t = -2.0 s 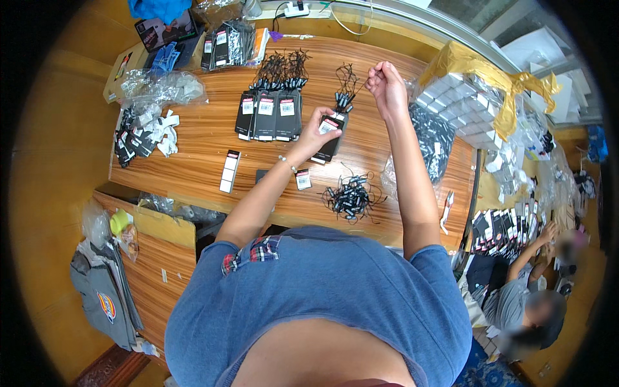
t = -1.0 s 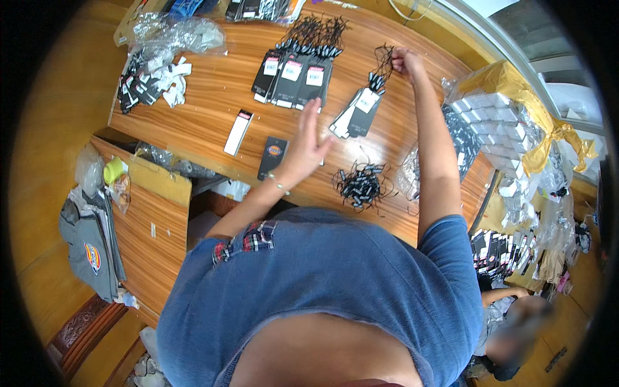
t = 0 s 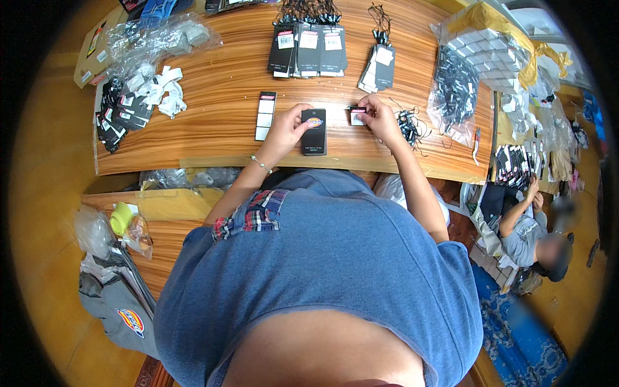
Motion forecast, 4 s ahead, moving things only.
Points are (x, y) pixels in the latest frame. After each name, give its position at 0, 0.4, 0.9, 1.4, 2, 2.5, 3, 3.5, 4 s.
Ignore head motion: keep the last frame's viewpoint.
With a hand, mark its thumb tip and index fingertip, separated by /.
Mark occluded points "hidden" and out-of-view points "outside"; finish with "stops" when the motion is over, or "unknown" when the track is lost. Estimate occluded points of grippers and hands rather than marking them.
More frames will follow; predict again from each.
black logo hang tag: (313, 132) (335, 138) (346, 138) (347, 135) (359, 121) (337, 111) (339, 118) (375, 138) (403, 177)
small white barcode label: (358, 116) (336, 133) (341, 130) (342, 128) (353, 116) (330, 107) (333, 113) (372, 134) (398, 172)
black tag cord: hidden hidden (393, 109) (418, 109) hidden hidden hidden (447, 117) (450, 118)
left hand: (314, 126)/(313, 111) (329, 128)/(326, 113) (335, 125)/(333, 109) (337, 122)/(335, 106) (346, 111)/(344, 94) (325, 101)/(321, 87) (327, 107)/(323, 92) (372, 127)/(380, 119) (401, 163)/(409, 161)
right hand: (358, 119)/(360, 108) (341, 130)/(347, 113) (395, 99)/(397, 97) (430, 91)/(427, 91) (412, 98)/(411, 92) (389, 130)/(387, 128) (392, 127)/(392, 126) (470, 105)/(467, 104) (487, 103)/(476, 102)

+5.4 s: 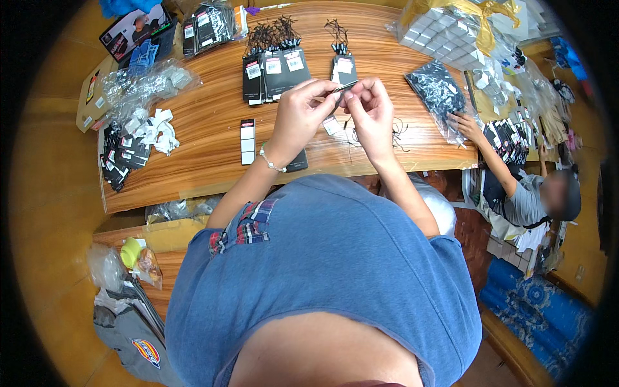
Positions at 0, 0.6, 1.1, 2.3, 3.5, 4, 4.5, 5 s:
black logo hang tag: (339, 90) (343, 95) (294, 84) (296, 134) (291, 139) (290, 127) (307, 138) (311, 124)
black tag cord: (347, 103) (350, 114) (322, 113) (308, 112) (302, 108) (315, 94) (303, 100) (320, 89)
long white sticker tag: (248, 141) (248, 141) (248, 141) (245, 142) (293, 101) (264, 98) (291, 122) (316, 144)
left hand: (337, 95)/(338, 88) (339, 104)/(344, 96) (314, 113)/(323, 107) (245, 130)/(239, 115) (286, 114)/(291, 105) (289, 114)/(296, 107) (288, 109)/(287, 104) (308, 113)/(308, 103)
right hand: (348, 94)/(353, 92) (353, 97)/(350, 87) (330, 97)/(326, 98) (310, 104)/(308, 96) (303, 100)/(302, 93) (328, 77)/(325, 80) (334, 78)/(326, 76) (342, 74)/(336, 74)

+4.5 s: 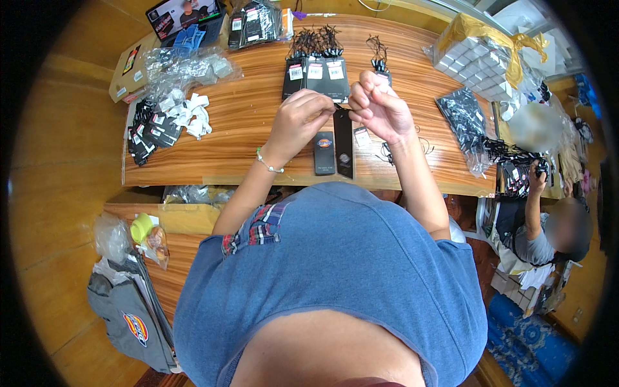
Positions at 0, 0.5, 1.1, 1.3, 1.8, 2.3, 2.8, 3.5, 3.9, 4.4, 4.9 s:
black logo hang tag: (343, 141) (348, 130) (365, 140) (364, 141) (370, 130) (359, 135) (357, 148) (373, 130) (380, 113) (381, 91) (381, 91)
small white barcode label: hidden (359, 122) hidden hidden hidden hidden (360, 148) (379, 123) (387, 103) (382, 83) (383, 83)
black tag cord: (346, 105) (361, 98) (377, 105) (383, 107) (397, 114) (379, 118) (370, 135) (404, 99) (406, 82) (383, 59) (373, 65)
long white sticker tag: (328, 125) (345, 150) hidden hidden hidden hidden hidden hidden (364, 137) (367, 119) (370, 101)
left hand: (328, 113)/(328, 107) (345, 120)/(346, 110) (368, 134)/(362, 129) (371, 128)/(366, 128) (371, 112)/(376, 111) (371, 116)/(374, 116) (367, 132)/(368, 138) (377, 128)/(379, 101) (381, 111)/(384, 86) (376, 92)/(369, 77) (372, 103)/(362, 86)
right hand: (377, 89)/(369, 87) (383, 87)/(378, 87) (414, 116)/(407, 114) (406, 125)/(401, 124) (414, 119)/(413, 109) (385, 124)/(391, 115) (371, 136)/(379, 123) (406, 99)/(394, 98) (419, 65)/(410, 67) (388, 32)/(384, 36) (372, 35)/(366, 39)

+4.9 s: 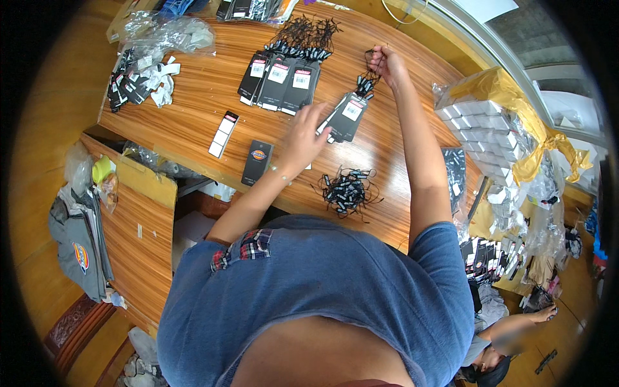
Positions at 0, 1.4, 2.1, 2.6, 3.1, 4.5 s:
black logo hang tag: (256, 163) (259, 162) (269, 177) (289, 180) (278, 177) (273, 152)
small white barcode label: hidden (310, 162) (275, 173) (294, 174) (283, 174) (274, 147)
black tag cord: hidden hidden hidden (359, 204) (371, 202) (320, 155)
left hand: (328, 129)/(325, 106) (257, 164)/(263, 135) (270, 167)/(278, 152) (289, 165)/(301, 156) (288, 166)/(299, 162) (282, 134)/(289, 129)
right hand: (382, 46)/(373, 48) (318, 160)/(325, 155) (290, 177)/(303, 163) (359, 205)/(363, 206) (377, 204)/(379, 203) (321, 160)/(323, 152)

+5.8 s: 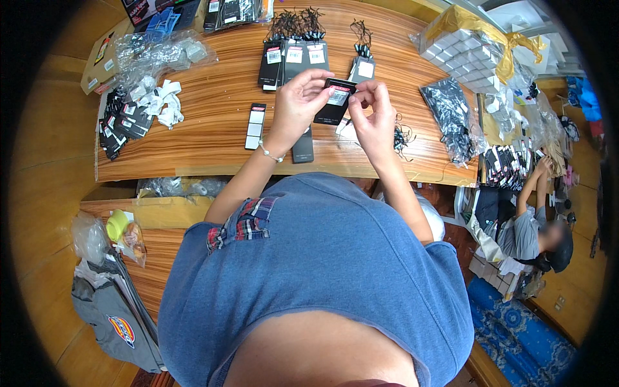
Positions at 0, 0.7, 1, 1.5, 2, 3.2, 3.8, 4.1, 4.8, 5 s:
black logo hang tag: (335, 102) (338, 90) (339, 95) (349, 111) (343, 128) (309, 125) (323, 123) (342, 131) (318, 129) (312, 129)
black tag cord: (352, 100) (343, 111) (338, 111) (365, 94) (357, 103) (319, 100) (330, 98) (333, 100) (326, 116) (329, 107)
long white sticker tag: (255, 126) (255, 126) (255, 126) (255, 126) hidden (299, 115) (314, 101) (318, 102) (305, 92) (309, 94)
left hand: (333, 92)/(332, 77) (339, 96)/(342, 86) (337, 100)/(346, 92) (339, 112)/(347, 109) (294, 98)/(292, 80) (304, 107)/(301, 93) (315, 107)/(320, 95) (317, 109)/(325, 99) stops
right hand: (353, 98)/(359, 89) (350, 91)/(358, 83) (351, 92)/(353, 80) (385, 75)/(379, 75) (392, 73)/(386, 70) (318, 98)/(324, 90) (333, 100)/(340, 90) (337, 103)/(341, 91) (339, 89)/(335, 77) (335, 91)/(332, 83)

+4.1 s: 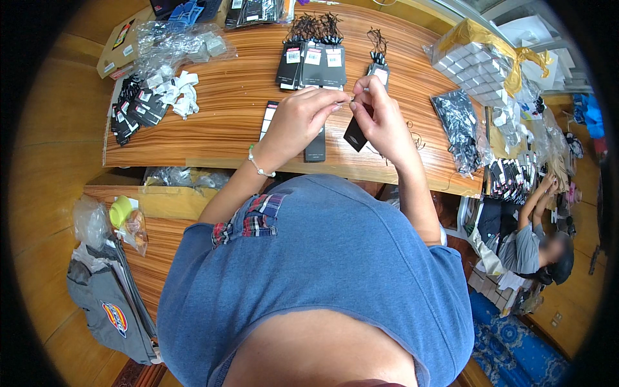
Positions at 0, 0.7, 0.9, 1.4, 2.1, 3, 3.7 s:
black logo hang tag: (358, 131) (335, 128) (329, 127) (336, 114) (350, 122) (337, 106) (333, 103)
small white barcode label: hidden hidden hidden hidden (348, 118) (341, 103) hidden
black tag cord: (351, 101) (344, 116) (346, 108) (365, 96) (360, 98) (367, 85) (349, 99)
long white sticker tag: (339, 101) (326, 90) (329, 92) (327, 106) (325, 112) hidden hidden
left hand: (336, 107)/(344, 98) (334, 104)/(347, 98) (333, 107)/(346, 101) (330, 111)/(336, 107) (350, 120)/(333, 99) (336, 92)/(337, 87) (336, 84)/(341, 80)
right hand: (355, 104)/(359, 93) (358, 91)/(355, 79) (353, 92)/(351, 85) (393, 74)/(388, 74) (393, 77)/(389, 75) (386, 84)/(386, 75) (356, 104)/(365, 92)

